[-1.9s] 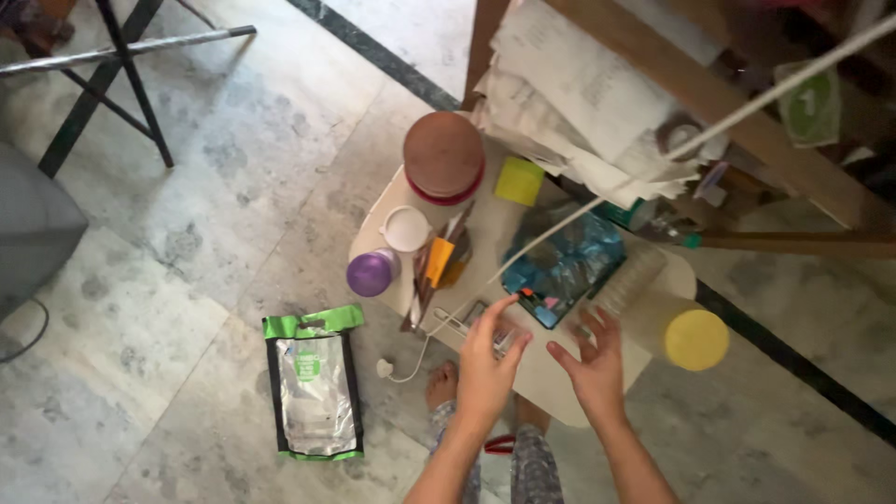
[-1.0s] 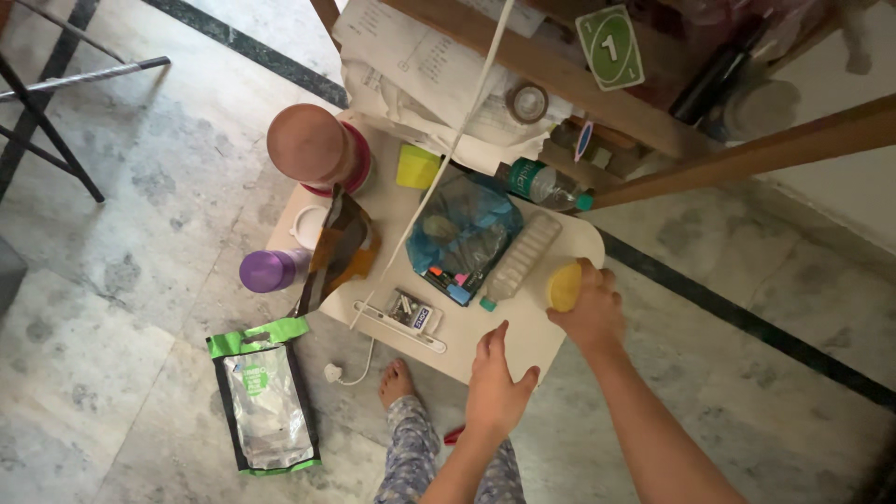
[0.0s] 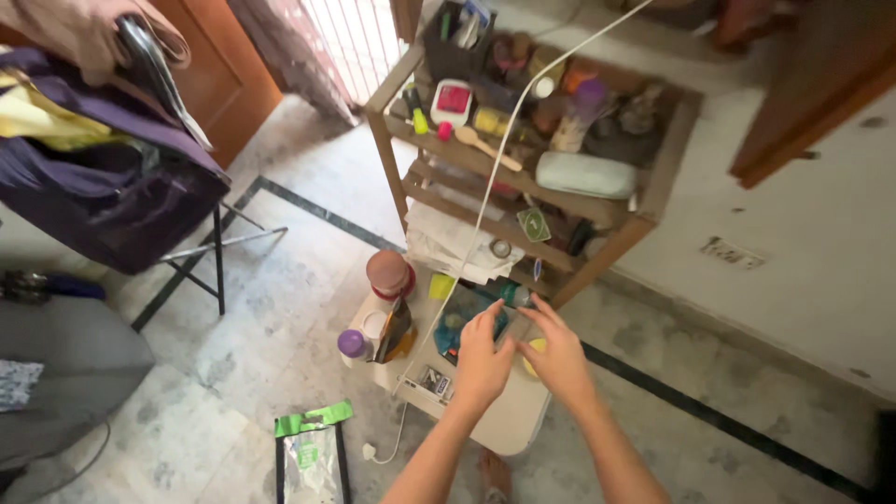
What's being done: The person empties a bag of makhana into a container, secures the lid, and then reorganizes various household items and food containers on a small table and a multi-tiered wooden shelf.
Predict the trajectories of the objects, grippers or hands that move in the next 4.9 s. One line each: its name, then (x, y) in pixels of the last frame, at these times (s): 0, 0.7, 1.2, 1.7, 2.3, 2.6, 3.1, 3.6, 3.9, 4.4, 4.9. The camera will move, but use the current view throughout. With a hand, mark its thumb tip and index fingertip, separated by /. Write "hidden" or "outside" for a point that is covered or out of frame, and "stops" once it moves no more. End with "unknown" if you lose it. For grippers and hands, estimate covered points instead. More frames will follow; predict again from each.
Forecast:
left hand: (510, 336)/(499, 299) (582, 450)/(601, 373) outside unknown
right hand: (518, 342)/(524, 310) (583, 489)/(638, 441) outside unknown

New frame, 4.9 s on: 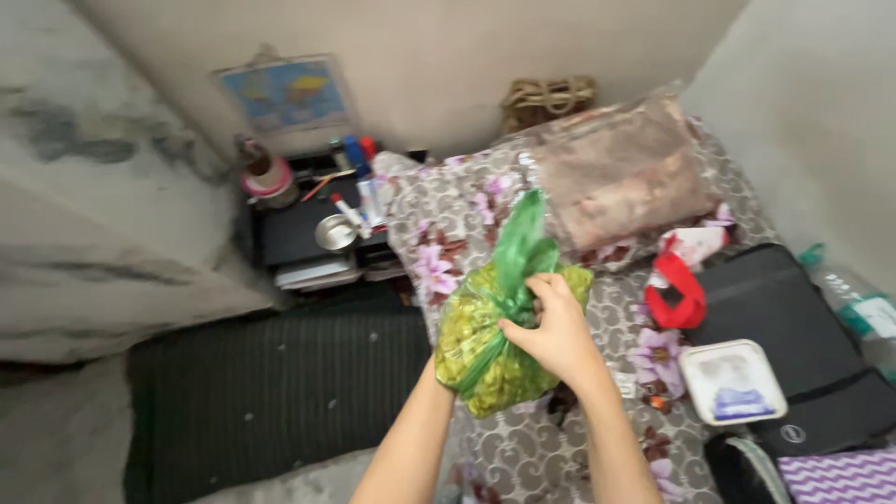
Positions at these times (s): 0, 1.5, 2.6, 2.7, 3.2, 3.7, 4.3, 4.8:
knotted green plastic bag of food: (504, 329) (559, 316) (610, 278) (581, 291) (296, 436) outside outside outside
square white tub with purple label: (732, 382) (732, 382) (681, 309) (655, 291) (295, 369) outside outside outside
left hand: (479, 282)/(519, 284) (592, 308)/(571, 273) (588, 299)/(583, 298) (564, 285)/(560, 300) (283, 363)/(309, 351) outside outside outside
right hand: (507, 318)/(522, 288) (607, 268)/(614, 266) (679, 359)/(669, 352) (664, 353)/(655, 346) (393, 345)/(399, 342) outside outside unknown

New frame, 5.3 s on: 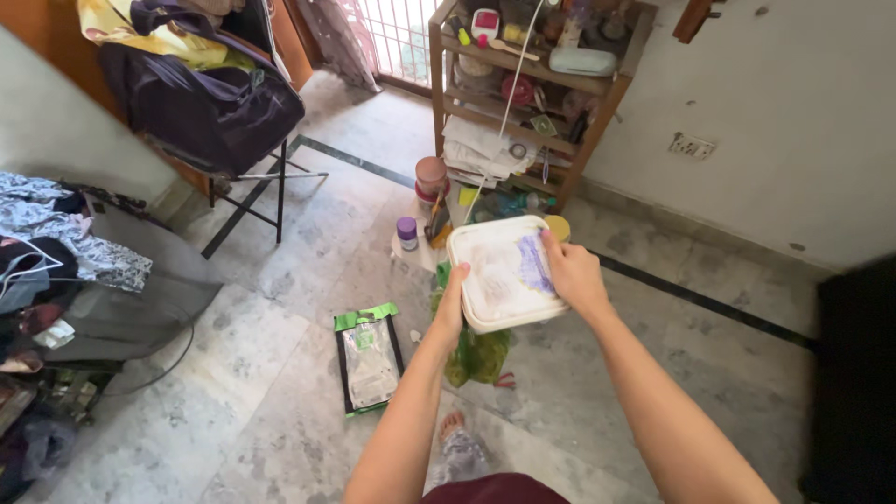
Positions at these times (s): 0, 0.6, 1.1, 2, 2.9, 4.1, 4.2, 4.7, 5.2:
knotted green plastic bag of food: (476, 350) (452, 265) (464, 197) (433, 144) (484, 128) (470, 148) (464, 149) (464, 155) (477, 155)
square white tub with purple label: (508, 273) (471, 182) (475, 123) (457, 131) (459, 80) (449, 90) (447, 86) (448, 90) (456, 103)
pink translucent bottle: (521, 91) (521, 91) (521, 91) (513, 81) (538, 137) (513, 272) stops
brown tape roll: hidden hidden hidden hidden (537, 120) (537, 120) (537, 120) (527, 113) (518, 215)
left hand: (463, 265)/(481, 263) (438, 200)/(453, 201) (443, 151)/(457, 161) (440, 166)/(459, 172) (446, 110)/(452, 112) (446, 129)/(451, 135) (448, 128)/(449, 134) (449, 136)/(456, 142) (447, 139)/(452, 145)
right hand: (545, 233)/(554, 264) (513, 156)/(518, 187) (523, 107)/(518, 121) (510, 58)/(525, 78) (541, 124)/(544, 142) (517, 133)/(522, 125) (520, 112)/(525, 104) (505, 112)/(511, 110) (511, 199)/(513, 202)

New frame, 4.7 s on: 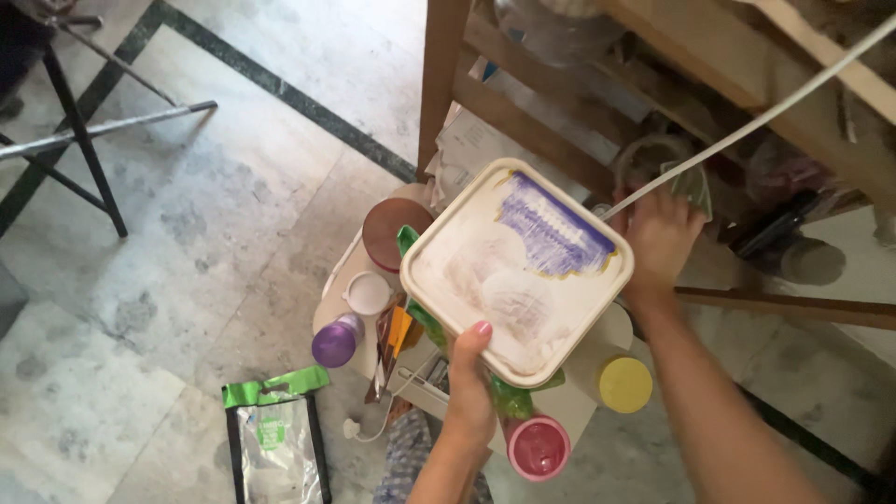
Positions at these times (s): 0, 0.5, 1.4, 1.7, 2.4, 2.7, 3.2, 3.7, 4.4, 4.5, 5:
knotted green plastic bag of food: (512, 393) (549, 402) (556, 363) (541, 341) (554, 352) (559, 390) (583, 398) (585, 355) (580, 374) (574, 379) (564, 417)
square white tub with purple label: (517, 272) (505, 288) (514, 239) (509, 227) (498, 248) (501, 288) (520, 284) (531, 255) (521, 270) (520, 273) (508, 309)
brown tape roll: (652, 165) (572, 363) hidden hidden hidden hidden hidden hidden hidden hidden hidden
small wristwatch with brown strap: hidden hidden hidden hidden (615, 344) (556, 368) hidden hidden hidden hidden hidden
dark round container with white and yellow jar stacked on it: hidden hidden hidden hidden hidden hidden hidden hidden (699, 193) (699, 201) (683, 313)
left hand: (481, 329)/(491, 294) (474, 349)/(480, 310) (485, 303)/(492, 266) (475, 286)/(485, 261) (470, 309)/(477, 273) (474, 347)/(480, 308) (496, 350)/(499, 305) (505, 308)/(515, 280) (499, 326)/(496, 285) (497, 330)/(494, 291) (485, 374)/(485, 323)
right hand: (620, 195)/(635, 192) (577, 376)/(577, 372) (646, 77)/(645, 79) (639, 39)/(627, 54) (608, 371)/(604, 382) (551, 374)/(544, 382) (702, 203)/(727, 186) (733, 83)/(783, 72) (665, 225)/(781, 222) (656, 241)/(769, 238) (653, 349)/(761, 349)

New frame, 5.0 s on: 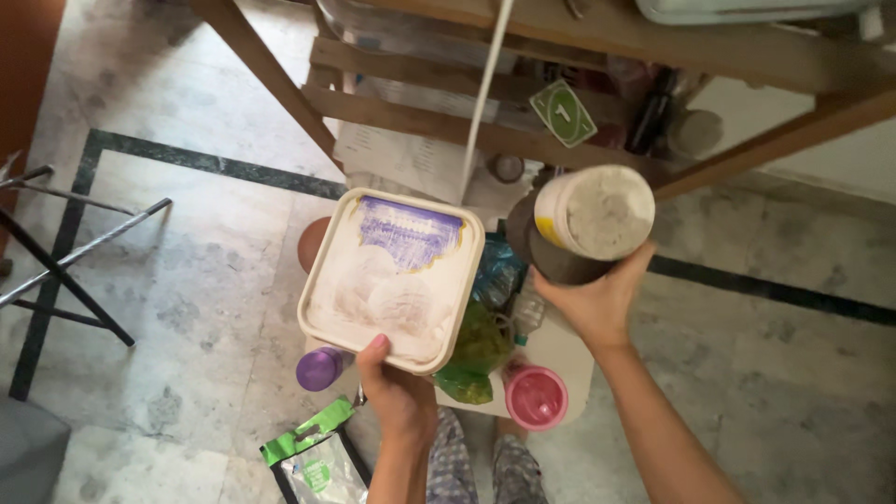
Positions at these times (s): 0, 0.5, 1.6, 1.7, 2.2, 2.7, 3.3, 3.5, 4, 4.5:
knotted green plastic bag of food: (473, 353) (516, 391) (536, 428) (525, 450) (471, 419) (447, 364) (436, 338) (444, 334) (459, 261) (517, 116)
square white tub with purple label: (392, 280) (447, 319) (489, 326) (504, 337) (539, 302) (513, 83) (476, 40) (473, 30) (447, 38) (447, 38)
dark round container with white and yellow jar stacked on it: (581, 224) (632, 378) (558, 359) stops
left hand: (379, 341)/(385, 300) (425, 377)/(434, 337) (464, 384)/(471, 343) (473, 391)/(463, 345) (445, 386)/(465, 375) (467, 361)/(466, 355) (473, 358)/(470, 349) (473, 351)/(471, 348) (548, 283)/(530, 264) (644, 228)/(600, 151)
right hand: (536, 265)/(619, 228) (597, 402)/(669, 380) (644, 399)/(671, 374) (650, 384)/(650, 352) (616, 317)/(589, 293) (555, 107)/(545, 106) (505, 46)/(524, 23) (531, 41)/(534, 30) (522, 340)/(539, 276) (540, 166)/(528, 151)

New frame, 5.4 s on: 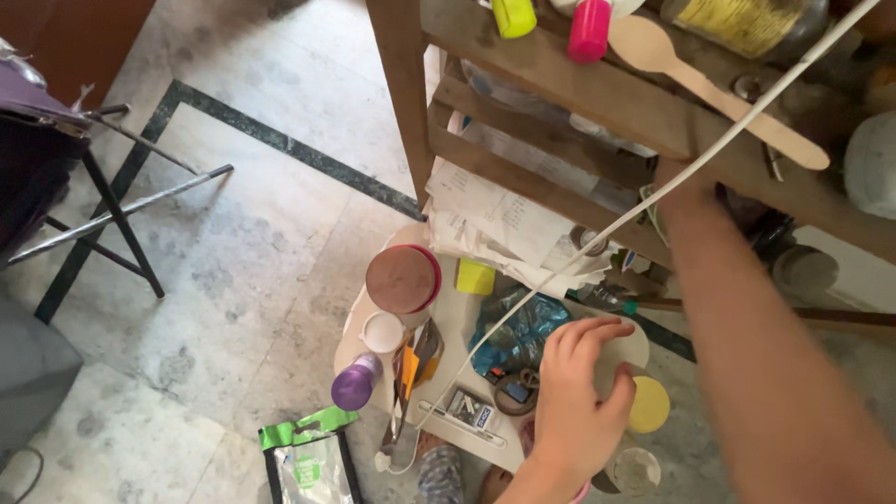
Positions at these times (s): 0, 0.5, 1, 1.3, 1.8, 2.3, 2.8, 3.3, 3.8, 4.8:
knotted green plastic bag of food: (650, 173) (626, 132) (626, 132) hidden hidden hidden hidden hidden hidden hidden
left hand: (626, 372)/(625, 330) (558, 389)/(553, 371) (590, 424)/(547, 362) (659, 470)/(600, 383) outside unknown
right hand: (698, 94)/(674, 92) (618, 296)/(600, 295) (743, 456)/(648, 391) outside outside outside unknown

